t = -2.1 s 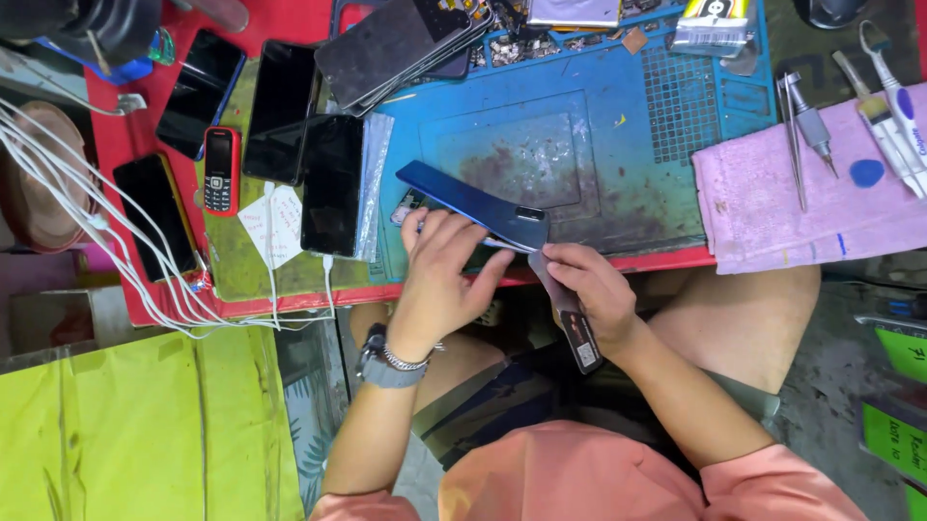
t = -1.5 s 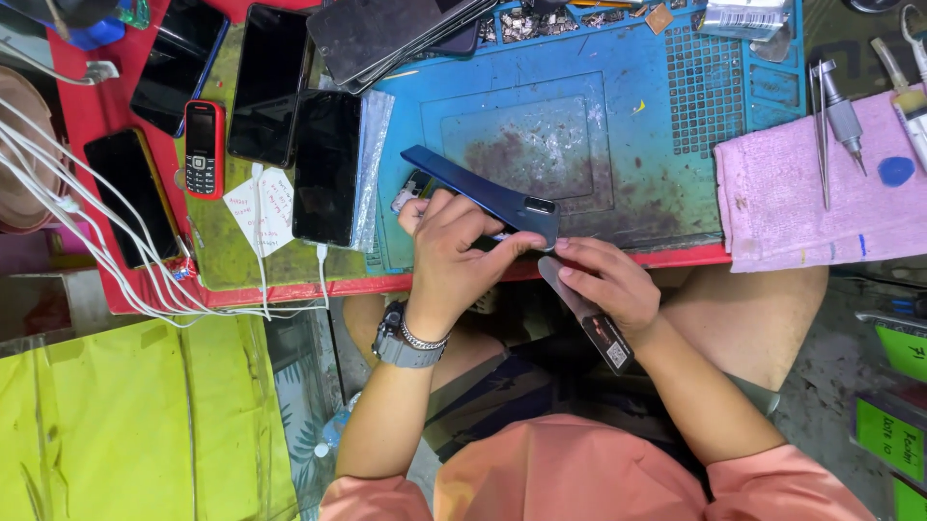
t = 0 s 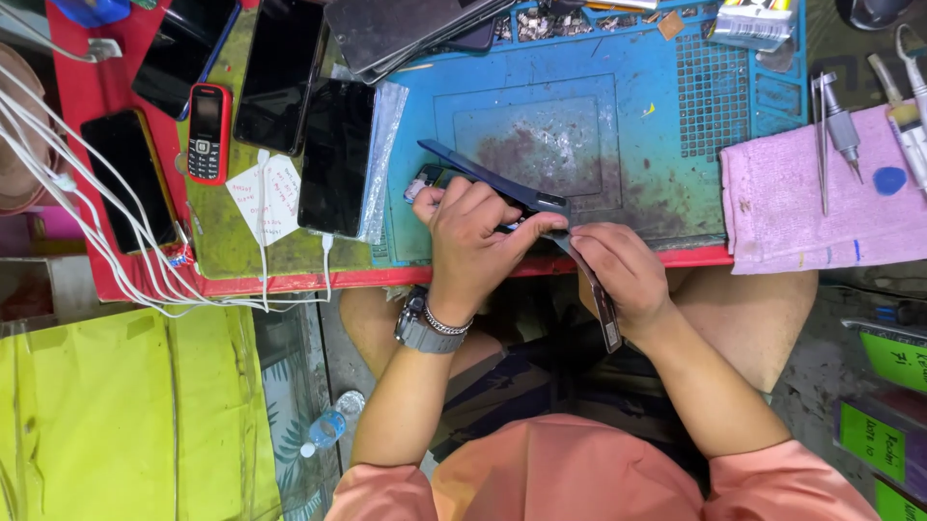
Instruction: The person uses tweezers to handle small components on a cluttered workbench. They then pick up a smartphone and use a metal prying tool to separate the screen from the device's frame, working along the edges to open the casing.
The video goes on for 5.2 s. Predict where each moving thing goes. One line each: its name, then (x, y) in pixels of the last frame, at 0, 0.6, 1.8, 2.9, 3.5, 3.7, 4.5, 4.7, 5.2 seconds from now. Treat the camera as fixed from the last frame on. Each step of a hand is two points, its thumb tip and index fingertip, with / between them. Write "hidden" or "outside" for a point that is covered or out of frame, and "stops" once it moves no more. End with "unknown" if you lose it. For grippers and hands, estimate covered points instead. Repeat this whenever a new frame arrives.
flat metal prying tool: (595, 292) (609, 302) (607, 284) (610, 288) (610, 282) (606, 277) stops
left hand: (565, 221)/(516, 227) (570, 220)/(516, 228) (564, 216)/(512, 230) (573, 208)/(514, 231) (574, 206)/(514, 233) (576, 201)/(513, 229) stops
right hand: (569, 240)/(571, 238) (582, 251)/(581, 249) (573, 234)/(571, 232) (590, 238)/(583, 235) (591, 235)/(583, 231) (584, 233)/(577, 227) (587, 228)/(579, 219) stops

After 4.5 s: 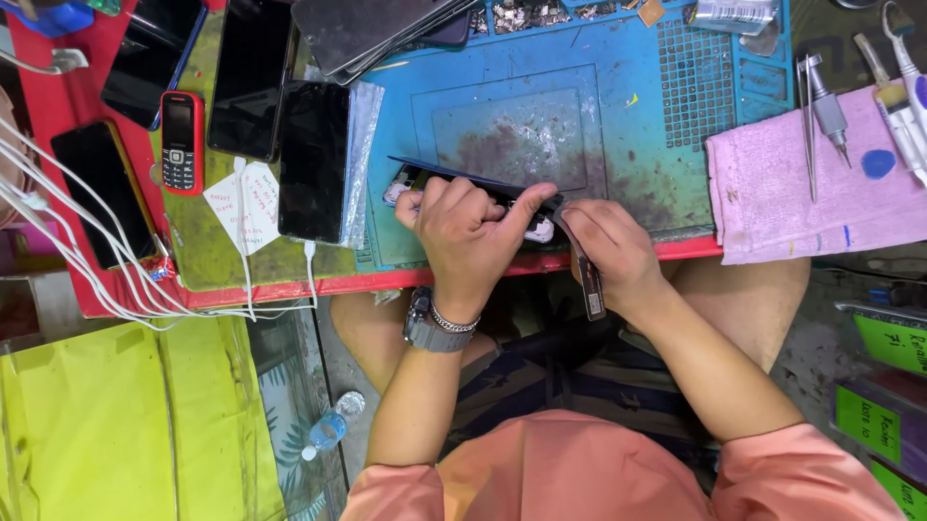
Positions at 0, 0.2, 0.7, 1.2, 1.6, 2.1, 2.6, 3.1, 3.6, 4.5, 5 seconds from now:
flat metal prying tool: (584, 268) (580, 266) (586, 268) (586, 263) (576, 257) (578, 262) (592, 290) (594, 290) (583, 276) (566, 264) (571, 252)
left hand: (553, 193)/(492, 230) (551, 189)/(493, 228) (551, 192)/(494, 230) (548, 187)/(491, 225) (549, 183)/(491, 225) (548, 217)/(492, 238) (538, 261)/(524, 224) (535, 216)/(528, 218) (527, 233)/(518, 233) (518, 220)/(539, 198) (515, 218)/(534, 196)
right hand: (567, 225)/(558, 216) (566, 228)/(556, 212) (573, 229)/(562, 216) (574, 230)/(563, 210) (565, 229)/(563, 207) (560, 240)/(559, 216) (556, 255)/(559, 250) (555, 261)/(560, 258) (565, 248)/(561, 231) (571, 230)/(557, 205) (568, 212)/(560, 201)

